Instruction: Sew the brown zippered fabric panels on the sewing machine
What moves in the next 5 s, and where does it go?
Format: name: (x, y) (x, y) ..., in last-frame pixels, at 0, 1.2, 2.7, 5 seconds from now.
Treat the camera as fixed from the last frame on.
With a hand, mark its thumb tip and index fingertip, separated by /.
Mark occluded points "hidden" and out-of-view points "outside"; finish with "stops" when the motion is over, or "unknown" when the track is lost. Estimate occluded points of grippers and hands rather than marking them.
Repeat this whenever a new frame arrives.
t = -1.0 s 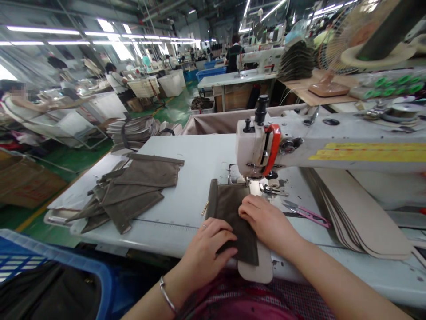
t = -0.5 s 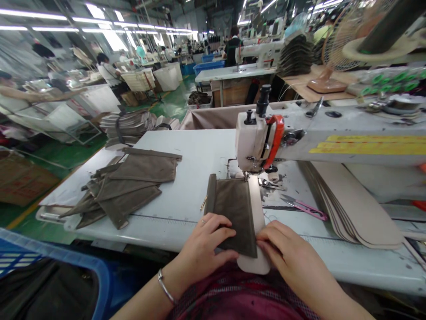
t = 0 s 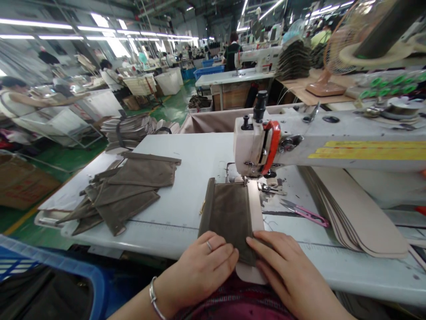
brown zippered fabric panel: (228, 216) (227, 193) (222, 163) (215, 124)
beige rounded strip: (256, 224) (253, 202) (253, 182) (230, 123)
beige rounded strip: (363, 210) (363, 210) (363, 210) (330, 208)
left hand: (230, 267)/(241, 260) (243, 242)/(253, 237) (242, 192)/(247, 189) (227, 176)/(229, 166)
right hand: (262, 260)/(248, 240) (265, 244)/(251, 234) (252, 206)/(247, 190) (333, 206)/(348, 197)

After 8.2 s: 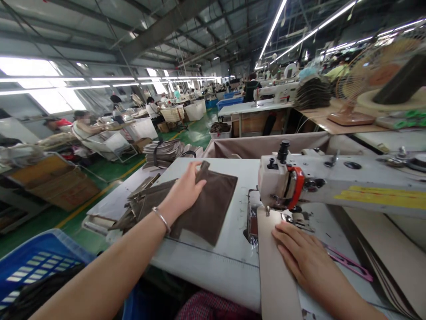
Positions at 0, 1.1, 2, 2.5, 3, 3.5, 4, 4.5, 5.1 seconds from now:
brown zippered fabric panel: (205, 206) (251, 261) (251, 249) (251, 249) (252, 260) (249, 259) (250, 240) (248, 221) (248, 204)
beige rounded strip: (276, 267) (287, 281) (287, 276) (287, 279) (287, 278) (285, 276) (284, 262) (278, 234) (277, 220)
left hand: (203, 182)/(202, 166) (264, 214)/(266, 218) (274, 318)/(284, 305) (270, 301)/(278, 298) (268, 238)/(271, 223) (267, 234)/(271, 223) (271, 301)/(281, 295) (267, 266)/(275, 265) (264, 240)/(274, 238)
right hand: (282, 249)/(273, 234) (279, 238)/(271, 218) (283, 254)/(272, 236) (285, 265)/(274, 244) (285, 265)/(273, 246) (283, 263)/(272, 243) (286, 263)/(274, 244) (285, 263)/(272, 242) (284, 261)/(274, 240)

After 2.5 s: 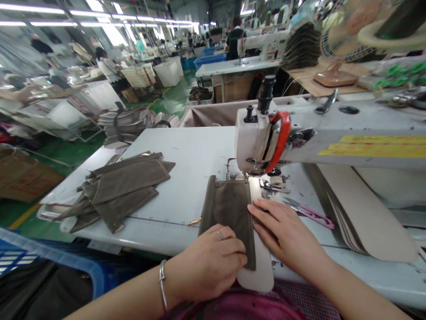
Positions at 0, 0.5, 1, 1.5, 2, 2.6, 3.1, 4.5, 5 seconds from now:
brown zippered fabric panel: (228, 216) (228, 225) (226, 225) (227, 207) (225, 190) (226, 172) (225, 159) (221, 158) hidden
beige rounded strip: (260, 238) (260, 236) (259, 235) (259, 224) (255, 199) (255, 186) (254, 180) (251, 180) hidden
beige rounded strip: (369, 212) (369, 212) (369, 212) (369, 212) (369, 212) (369, 212) (369, 212) (363, 202) (308, 217)
left hand: (243, 260)/(251, 256) (245, 204)/(248, 189) (244, 200)/(249, 189) (244, 260)/(254, 253) (242, 229)/(250, 227) (241, 206)/(250, 202) (243, 192)/(247, 189) (240, 187)/(249, 185) (228, 187)/(234, 177)
right hand: (259, 225)/(250, 209) (259, 226)/(250, 210) (258, 224)/(248, 207) (261, 223)/(250, 208) (259, 223)/(249, 207) (258, 222)/(250, 205) (254, 208)/(250, 189) (342, 208)/(363, 189) unknown

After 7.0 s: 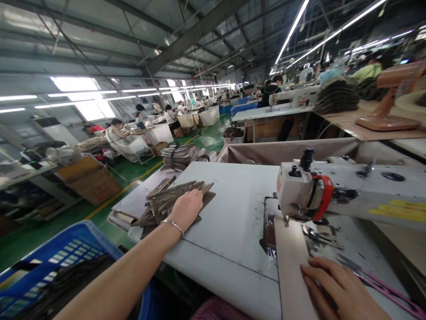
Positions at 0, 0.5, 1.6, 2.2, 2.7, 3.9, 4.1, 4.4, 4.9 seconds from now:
brown zippered fabric panel: (178, 201) (229, 246) (269, 270) (271, 267) (272, 257) (273, 263) (272, 261) (270, 244) (267, 225)
beige rounded strip: (293, 271) (299, 286) (311, 288) (312, 292) (315, 294) (310, 282) (310, 281) (307, 270) (300, 241)
left hand: (203, 200)/(204, 199) (248, 218)/(244, 215) (282, 225)/(284, 226) (283, 225)/(285, 224) outside (287, 245)/(293, 236) (285, 240)/(292, 233) (295, 317)/(302, 308) (290, 285)/(296, 283)
right hand: (310, 285)/(301, 267) (304, 253)/(290, 238) (302, 251)/(290, 228) (303, 253)/(290, 234) (307, 275)/(293, 253) (309, 280)/(293, 253) stops

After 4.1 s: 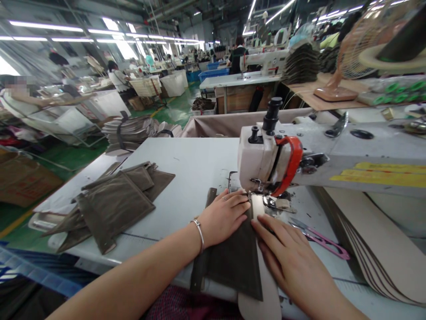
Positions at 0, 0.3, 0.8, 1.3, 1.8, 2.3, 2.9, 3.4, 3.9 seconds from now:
brown zippered fabric panel: (230, 246) (226, 231) (226, 208) (227, 191) (225, 177) (225, 173) (224, 171) (224, 172) (210, 144)
beige rounded strip: (266, 260) (263, 252) (259, 220) (257, 208) (257, 201) (258, 200) (258, 198) (253, 198) (221, 152)
beige rounded strip: (385, 236) (385, 236) (385, 236) (385, 236) (385, 236) (385, 236) (385, 236) (369, 231) (383, 251)
left hand: (246, 217)/(253, 207) (249, 296)/(257, 282) (247, 263)/(253, 257) (246, 235)/(251, 231) (247, 213)/(251, 212) (244, 204)/(250, 202) (242, 201)/(248, 201) (240, 204)/(251, 201) (230, 199)/(236, 186)
right hand: (265, 247)/(254, 226) (265, 249)/(253, 230) (265, 249)/(253, 229) (267, 248)/(253, 227) (260, 229)/(252, 212) (259, 221)/(251, 203) (259, 220)/(251, 203) (355, 234)/(356, 219) (379, 285)/(403, 247)

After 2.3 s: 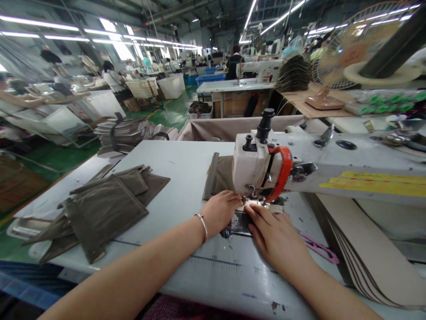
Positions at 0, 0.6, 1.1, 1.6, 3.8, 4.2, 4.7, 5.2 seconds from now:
brown zippered fabric panel: (221, 177) (220, 175) (219, 177) (206, 148) stops
beige rounded strip: (252, 204) (253, 202) (248, 202) (217, 157) stops
brown zippered fabric panel: (105, 213) (105, 213) (105, 213) (105, 213) (104, 219) (198, 246) (212, 263) (221, 261)
beige rounded strip: (378, 244) (378, 244) (362, 236) (377, 258) (247, 254) (250, 268) (256, 273) (260, 271)
left hand: (239, 208)/(245, 207) (237, 206)/(243, 206) (235, 208)/(246, 205) (225, 204)/(231, 191) (124, 203)/(135, 205) (212, 217)/(225, 203) (226, 206)/(228, 206) (238, 204)/(236, 205)
right hand: (253, 226)/(246, 208) (253, 225)/(246, 207) (344, 238)/(345, 223) (367, 288)/(387, 250) (270, 265)/(256, 252) (252, 224)/(242, 212) (253, 224)/(246, 207) (254, 224)/(245, 208)

